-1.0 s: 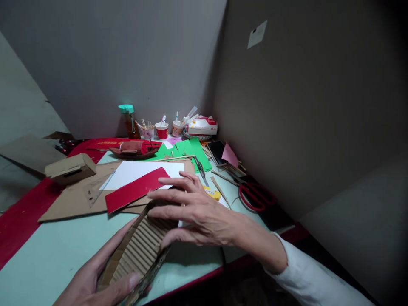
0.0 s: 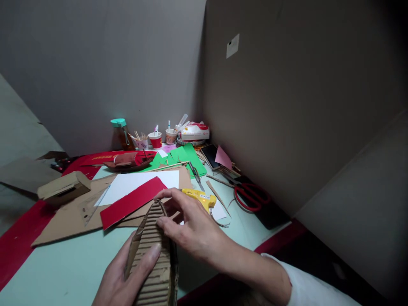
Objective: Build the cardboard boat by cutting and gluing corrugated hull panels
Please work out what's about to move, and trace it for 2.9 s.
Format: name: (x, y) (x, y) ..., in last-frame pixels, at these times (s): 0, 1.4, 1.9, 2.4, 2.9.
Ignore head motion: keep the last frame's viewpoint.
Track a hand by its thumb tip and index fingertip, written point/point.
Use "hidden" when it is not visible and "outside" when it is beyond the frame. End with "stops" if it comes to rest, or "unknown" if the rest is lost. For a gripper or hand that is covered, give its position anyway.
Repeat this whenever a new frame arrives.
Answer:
corrugated cardboard boat hull: (154, 259) (160, 274) (151, 243) (132, 222) (140, 221)
right hand: (159, 223)/(152, 205) (157, 208)/(155, 212) (149, 224)/(154, 203) (150, 200)/(147, 183) (152, 192)/(144, 184)

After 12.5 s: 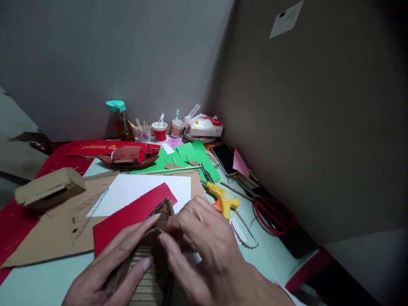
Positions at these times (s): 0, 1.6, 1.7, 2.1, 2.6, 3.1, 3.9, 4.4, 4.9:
corrugated cardboard boat hull: (148, 263) (164, 274) (166, 282) (168, 290) (126, 273) (128, 276) (121, 276) (115, 271) (119, 270)
right hand: (166, 233)/(164, 243) (168, 224)/(160, 211) (167, 227)/(155, 211) (164, 215)/(162, 190) (168, 263)/(153, 239) (155, 271)/(146, 244) (145, 271)/(141, 233) outside/(160, 298) outside

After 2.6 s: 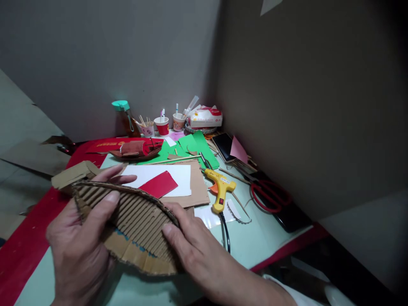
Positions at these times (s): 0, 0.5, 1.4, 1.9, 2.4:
left hand: (121, 186)/(117, 168) (136, 186)/(112, 166) (111, 199)/(112, 185) (114, 192)/(113, 186) (122, 190)/(121, 185)
right hand: (163, 223)/(153, 209) (154, 230)/(149, 214) (147, 231)/(146, 208) (166, 276)/(159, 248) (144, 280)/(150, 282)

